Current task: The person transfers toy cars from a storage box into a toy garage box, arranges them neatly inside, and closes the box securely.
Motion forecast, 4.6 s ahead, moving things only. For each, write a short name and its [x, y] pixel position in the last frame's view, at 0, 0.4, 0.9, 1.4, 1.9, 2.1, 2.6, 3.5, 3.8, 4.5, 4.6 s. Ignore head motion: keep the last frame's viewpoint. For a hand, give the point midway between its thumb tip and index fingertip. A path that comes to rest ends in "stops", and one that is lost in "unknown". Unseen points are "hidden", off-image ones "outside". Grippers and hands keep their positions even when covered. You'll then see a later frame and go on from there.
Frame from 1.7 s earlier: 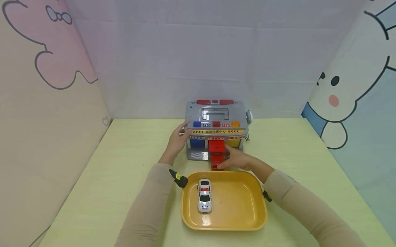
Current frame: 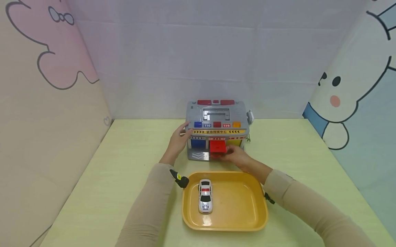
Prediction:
right hand: [221, 156] [220, 154] [224, 154] [223, 153] [228, 147] [228, 144] [222, 138] [221, 135] [221, 135] [223, 133] [225, 133]

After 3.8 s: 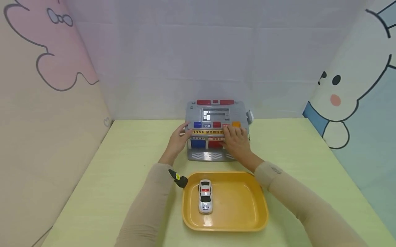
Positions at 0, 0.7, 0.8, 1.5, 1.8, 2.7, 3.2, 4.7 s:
left hand: [190, 125] [190, 124] [190, 124] [191, 123] [191, 123] [192, 123] [192, 123] [189, 149]
right hand: [221, 136] [223, 133] [224, 133] [236, 125] stops

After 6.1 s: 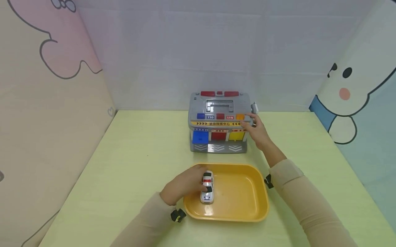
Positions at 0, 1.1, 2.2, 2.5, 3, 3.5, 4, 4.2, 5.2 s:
white toy police car: [207, 187] [208, 192] [212, 196] [212, 191] [205, 181] [203, 176] [199, 167] [197, 164] [196, 152]
left hand: [207, 180] [209, 187] [215, 191] [214, 184] [206, 173] [203, 168] [198, 160] [196, 158] [192, 145]

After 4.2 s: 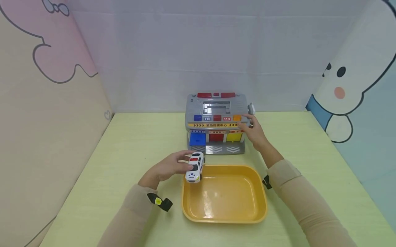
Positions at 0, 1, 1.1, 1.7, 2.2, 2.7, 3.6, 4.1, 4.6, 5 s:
white toy police car: [195, 167] [193, 154] [194, 154] [196, 155] [197, 154] [198, 150] [199, 147] hidden hidden hidden
left hand: [194, 160] [190, 147] [190, 147] [194, 147] [194, 145] [192, 143] [192, 143] [191, 139] [188, 140] [186, 135]

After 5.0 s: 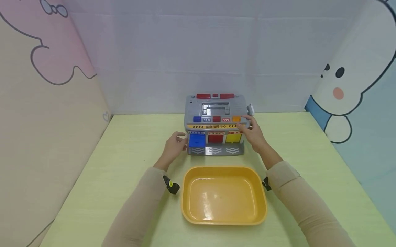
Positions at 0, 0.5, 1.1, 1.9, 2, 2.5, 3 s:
left hand: [185, 136] [186, 131] [193, 127] stops

